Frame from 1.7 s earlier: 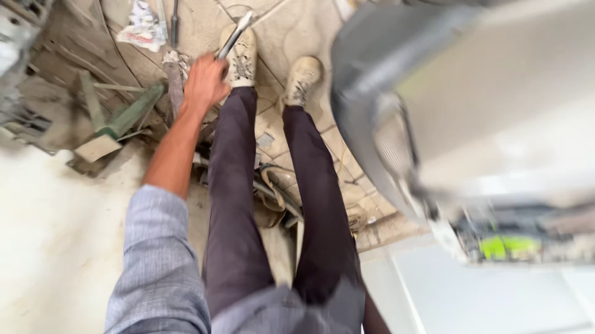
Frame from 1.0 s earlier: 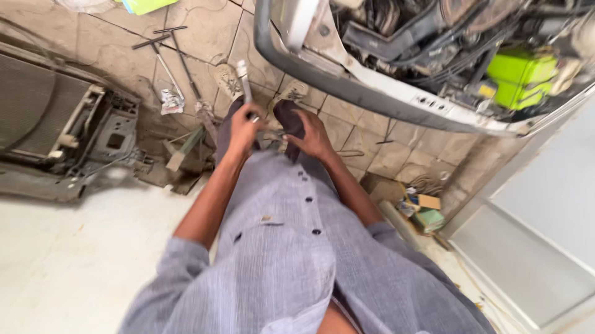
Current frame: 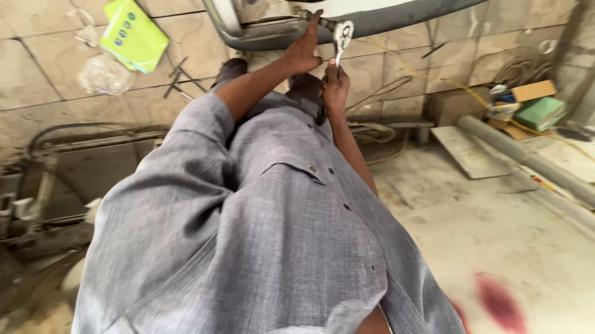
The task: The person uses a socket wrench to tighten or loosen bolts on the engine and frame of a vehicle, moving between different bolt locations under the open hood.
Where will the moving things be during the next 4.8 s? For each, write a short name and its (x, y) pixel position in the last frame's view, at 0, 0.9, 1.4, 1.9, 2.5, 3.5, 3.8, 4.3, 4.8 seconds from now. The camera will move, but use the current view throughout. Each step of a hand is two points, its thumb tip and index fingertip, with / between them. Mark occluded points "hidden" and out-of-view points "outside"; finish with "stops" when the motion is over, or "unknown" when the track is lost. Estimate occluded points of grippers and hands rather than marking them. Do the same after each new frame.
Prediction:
chrome ratchet socket wrench with dark grip: (336, 65) (307, 33) (336, 37) (331, 29) (333, 16) (337, 14) (331, 14) (306, 24) (317, 19)
right hand: (335, 59)/(329, 77) (300, 27)/(297, 40) (334, 33)/(344, 23) (323, 25)/(332, 27) outside/(322, 11) (320, 5)/(320, 7) (315, 5)/(320, 9) (304, 38)/(310, 28) (310, 24)/(321, 26)

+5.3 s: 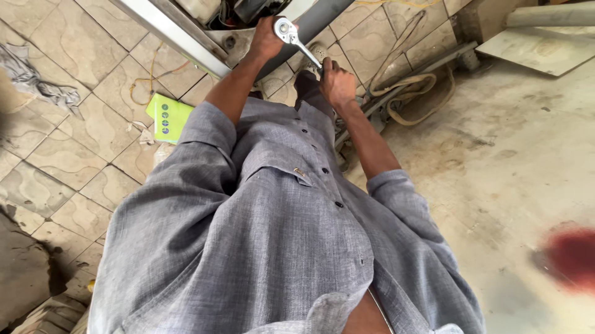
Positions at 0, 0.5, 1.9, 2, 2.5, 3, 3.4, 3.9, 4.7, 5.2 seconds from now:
chrome ratchet socket wrench with dark grip: (316, 64) (330, 14) (300, 66) (315, 57) (297, 57) (322, 26) (289, 67) (323, 23) (322, 32) (296, 58)
left hand: (303, 22)/(294, 23) (300, 23)/(292, 6) (303, 15)/(293, 22) (301, 22)/(291, 22) (298, 12)/(285, 14) (297, 33)/(288, 19) (301, 20)/(287, 21) (304, 31)/(298, 20) (301, 37)/(299, 25) (307, 17)/(293, 21)
right hand: (326, 74)/(329, 65) (344, 9)/outside (304, 92)/(311, 78) (322, 74)/(327, 58) (301, 79)/(308, 68) (329, 29)/(329, 17) (288, 89)/(296, 75) (322, 20)/(323, 18) (322, 38)/(320, 31) (303, 73)/(301, 55)

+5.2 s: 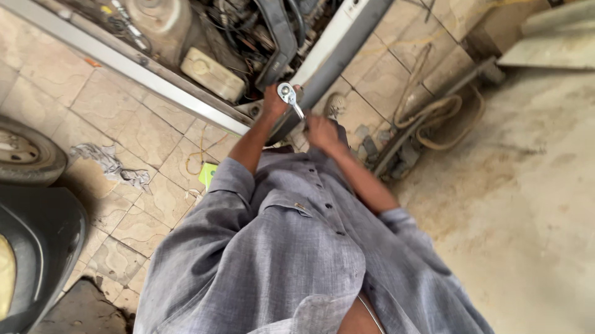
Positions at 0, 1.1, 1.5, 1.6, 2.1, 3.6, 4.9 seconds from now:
chrome ratchet socket wrench with dark grip: (302, 117) (383, 131) (425, 76) (442, 54) outside outside outside
left hand: (304, 85)/(294, 90) (368, 111)/(362, 108) (412, 54)/(406, 52) (430, 29)/(421, 27) outside outside outside
right hand: (311, 127)/(307, 114) (379, 131)/(384, 123) (423, 76)/(427, 69) (440, 53)/(444, 45) outside outside outside

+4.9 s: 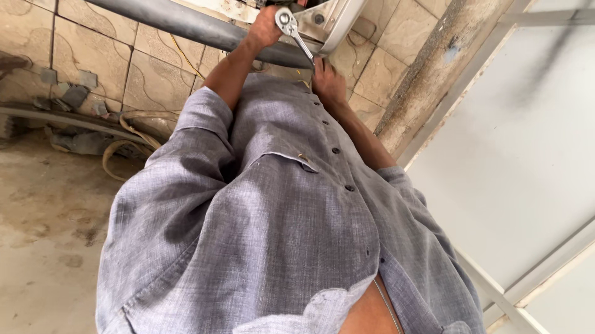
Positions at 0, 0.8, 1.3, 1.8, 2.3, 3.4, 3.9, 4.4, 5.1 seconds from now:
chrome ratchet socket wrench with dark grip: (310, 57) outside (310, 50) (320, 31) (323, 11) (297, 56) (315, 5) (313, 29) (312, 29)
left hand: (301, 24)/(301, 16) (292, 22)/(292, 6) (288, 16)/(284, 5) (292, 16)/(286, 5) (297, 13)/(291, 16) (295, 10)/(296, 3) (301, 12)/(300, 10) (303, 16)/(308, 13) (297, 6)/(304, 1)
right hand: (319, 70)/(318, 58) outside (314, 74)/(315, 55) (331, 49)/(327, 30) (339, 20)/(329, 8) (297, 60)/(298, 49) (314, 16)/(306, 4) (312, 44)/(305, 28) (310, 39)/(309, 26)

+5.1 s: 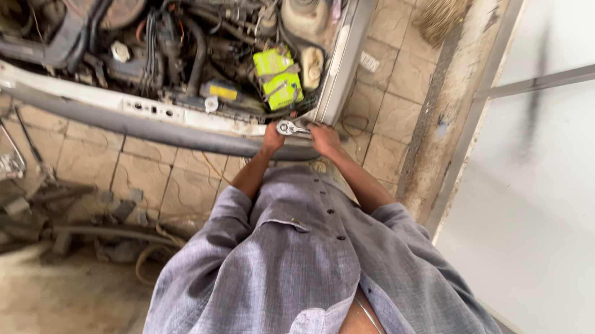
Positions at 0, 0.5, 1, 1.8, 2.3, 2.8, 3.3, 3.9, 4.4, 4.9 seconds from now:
chrome ratchet socket wrench with dark grip: (310, 131) (296, 138) (305, 112) (305, 122) (312, 113) (308, 127) (321, 153) (317, 179) (257, 180) (240, 121)
left hand: (294, 119)/(299, 115) (297, 106)/(291, 110) (295, 109)/(299, 112) (296, 112)/(294, 108) (303, 117)/(302, 110) (297, 116)/(295, 112) (302, 142)/(303, 136) (307, 186)/(302, 184) (227, 200)/(219, 187) (169, 250)/(165, 254)
right hand: (311, 137)/(308, 128) (296, 147)/(297, 139) (310, 118)/(305, 108) (304, 127)/(303, 120) (316, 117)/(310, 110) (316, 142)/(305, 127) (317, 159)/(322, 151) (312, 192)/(309, 174) (241, 196)/(243, 176) (223, 92)/(234, 83)

